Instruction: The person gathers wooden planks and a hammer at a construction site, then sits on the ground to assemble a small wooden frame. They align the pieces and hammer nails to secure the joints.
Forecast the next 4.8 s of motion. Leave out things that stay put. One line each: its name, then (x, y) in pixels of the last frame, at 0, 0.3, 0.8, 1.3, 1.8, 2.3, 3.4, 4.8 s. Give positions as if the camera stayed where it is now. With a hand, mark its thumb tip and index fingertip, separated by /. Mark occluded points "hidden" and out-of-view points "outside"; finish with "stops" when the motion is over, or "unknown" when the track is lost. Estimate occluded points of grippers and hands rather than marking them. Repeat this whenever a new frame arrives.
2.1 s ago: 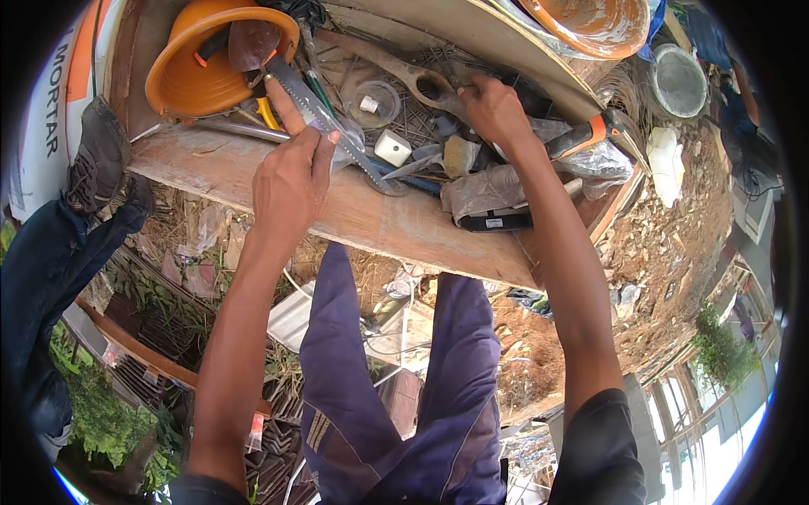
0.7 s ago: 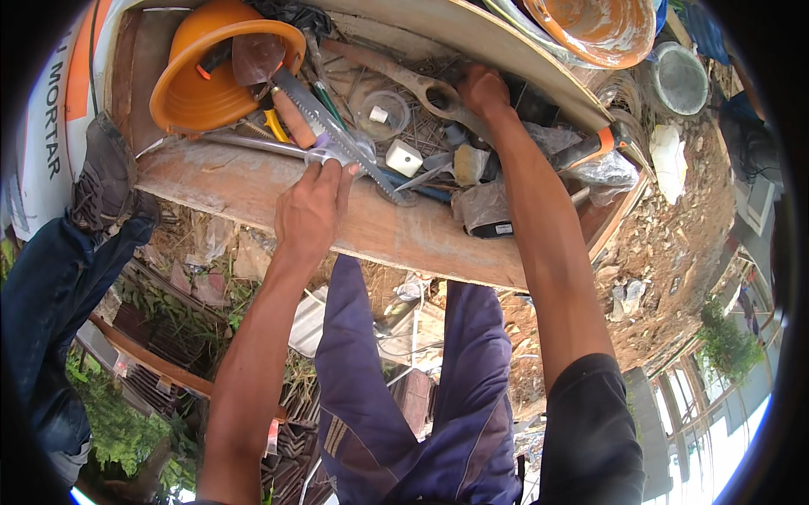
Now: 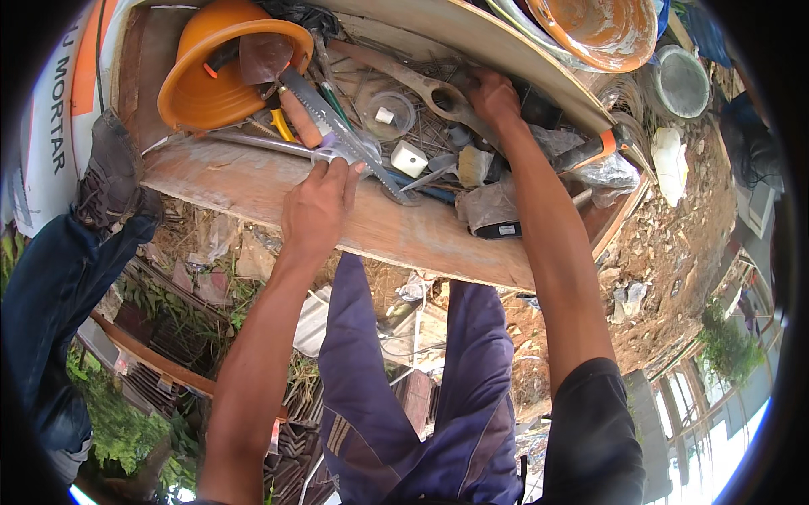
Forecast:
bunch of steel nails: hidden (471, 90) (438, 132) (394, 209) (391, 235) (318, 342) hidden hidden
left hand: (354, 168)/(339, 177) (359, 167)/(340, 176) (363, 167)/(340, 172) (402, 158)/(422, 186) (408, 197)/(424, 205) (337, 327)/(351, 311) (316, 305)/(289, 323) (702, 316)/(698, 319)
right hand: (468, 81)/(470, 71) (469, 91)/(459, 95) (446, 150)/(451, 148) (435, 245)/(425, 222) (454, 216)/(457, 190) (345, 344)/(341, 322) (462, 450)/(462, 449) (620, 439)/(612, 439)

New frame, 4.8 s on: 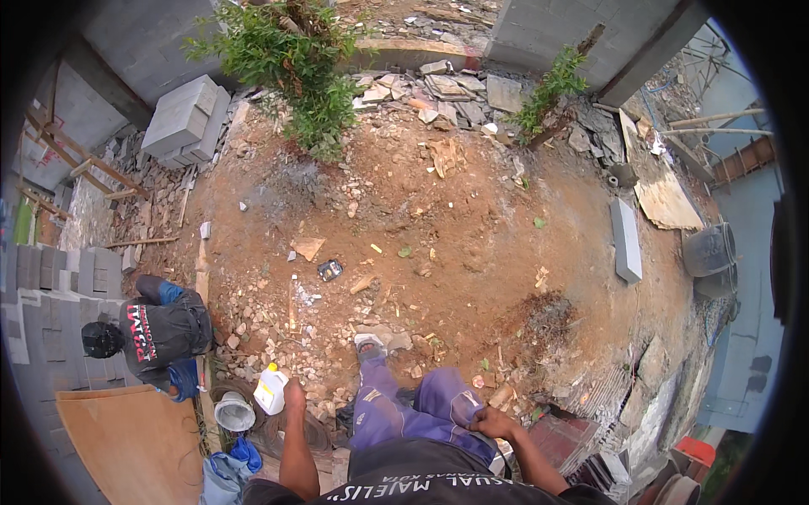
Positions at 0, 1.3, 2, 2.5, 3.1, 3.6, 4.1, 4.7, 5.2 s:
left hand: (294, 377)/(301, 385) (406, 190)/(404, 202) outside outside/(383, 2) outside outside outside outside outside
right hand: (466, 426)/(473, 426) (528, 142)/(529, 146) (477, 24)/(478, 33) outside outside outside outside outside outside

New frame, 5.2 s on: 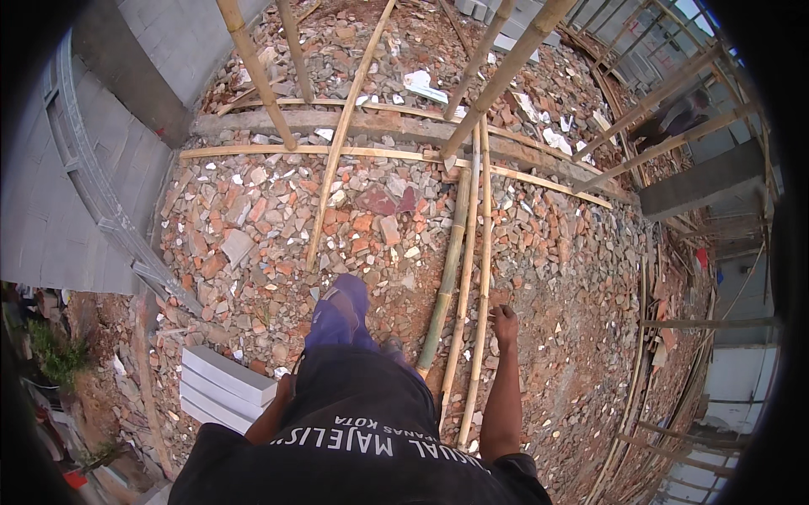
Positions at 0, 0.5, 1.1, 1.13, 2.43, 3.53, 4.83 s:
left hand: (308, 379)/(301, 377) (297, 183)/(296, 188) (327, 62)/(327, 65) (322, 70)/(322, 73) outside outside outside
right hand: (499, 310)/(498, 311) (416, 199)/(427, 206) (405, 48)/(413, 54) (408, 42)/(415, 47) outside outside outside

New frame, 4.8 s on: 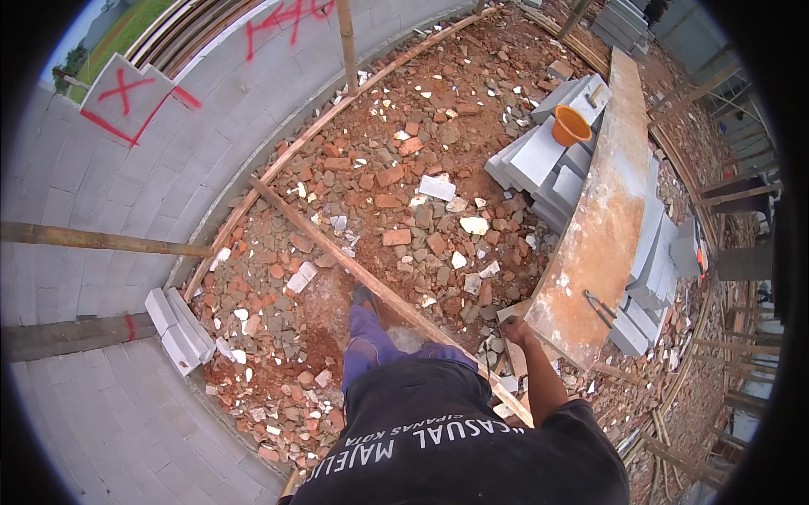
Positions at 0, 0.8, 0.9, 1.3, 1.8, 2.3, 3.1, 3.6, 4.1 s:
wooden-handled hammer: (594, 95) (594, 95) (594, 95) (594, 95) (594, 95) (590, 94) (534, 72) (502, 106) (489, 221)
left hand: (360, 413)/(361, 419) (362, 166)/(357, 173) (405, 176)/(398, 183) (429, 136)/(416, 138) (540, 91)/(531, 88) (574, 104)/(575, 100) (537, 93)/(534, 87) (503, 118)/(507, 116) (473, 219)/(476, 216)
right hand: (499, 326)/(505, 324) (471, 294)/(474, 302) (486, 256)/(488, 264) (532, 175)/(529, 190) (496, 149)/(494, 149) (477, 47)/(465, 43) (458, 31)/(451, 31) (423, 58)/(416, 60) (382, 137)/(375, 140)

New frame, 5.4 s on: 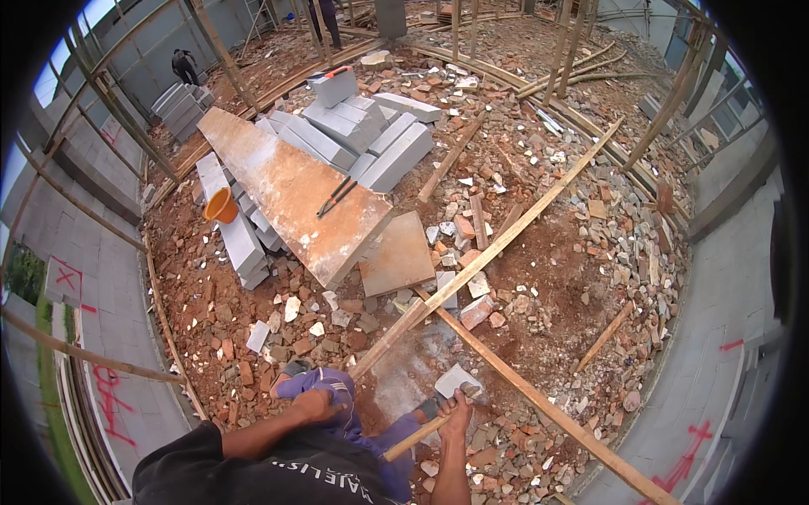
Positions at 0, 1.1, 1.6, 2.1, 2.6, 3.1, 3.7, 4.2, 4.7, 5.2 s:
wooden-handled hammer: (423, 432) (468, 430) (467, 359) (458, 362) stops
short wood offcut with protruding nail: (479, 221) (479, 221) (479, 221) (479, 221) (483, 220) (482, 216) (389, 265) (385, 278) stops
left hand: (350, 409)/(331, 405) (379, 408)/(375, 412) (425, 372)/(422, 366) (419, 286)/(415, 277) (427, 285)/(426, 268) (424, 283)/(425, 268) stops
right hand: (453, 392)/(454, 400) (458, 406)/(462, 410) (446, 355)/(451, 349) (468, 265)/(470, 264) (485, 240)/(494, 231) (483, 230)/(493, 227) (413, 265)/(410, 255) (495, 233)/(501, 226) (502, 237)/(505, 233) (494, 225)/(493, 218)

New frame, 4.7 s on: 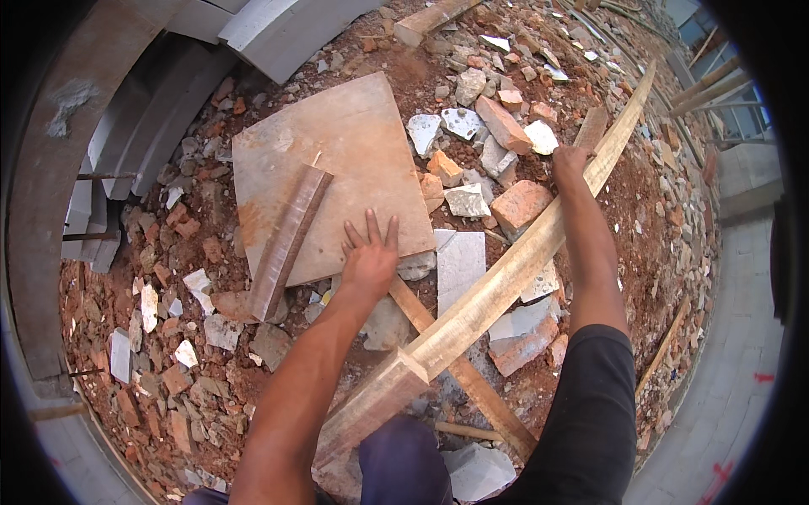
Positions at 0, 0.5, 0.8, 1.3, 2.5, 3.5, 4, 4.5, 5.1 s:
short wood offcut with protruding nail: (291, 242) (291, 242) (291, 242) (291, 242) (394, 234) (446, 500) stops
short brown wood offcut: (587, 136) (571, 126) (573, 127) (547, 123) (360, 464) (558, 422) stops
long reddish wooden plank: (360, 410) (360, 410) (360, 410) (360, 410) (360, 410) (360, 410) (240, 481) (240, 489) (208, 419)
left hand: (377, 260)/(389, 218) (376, 260)/(388, 217) (379, 259)/(389, 215) (376, 257)/(385, 215) (264, 264)/(247, 244) outside/(369, 483) (215, 494)/(211, 492) outside/(215, 504) (155, 478)/(160, 469)
right hand: (562, 159)/(564, 153) (552, 131)/(549, 116) (536, 134)/(546, 121) (539, 118)/(541, 120) outside/(381, 480) (522, 467)/(527, 455) (382, 474)/(383, 466) (350, 422)/(303, 393) (259, 406)/(226, 380)

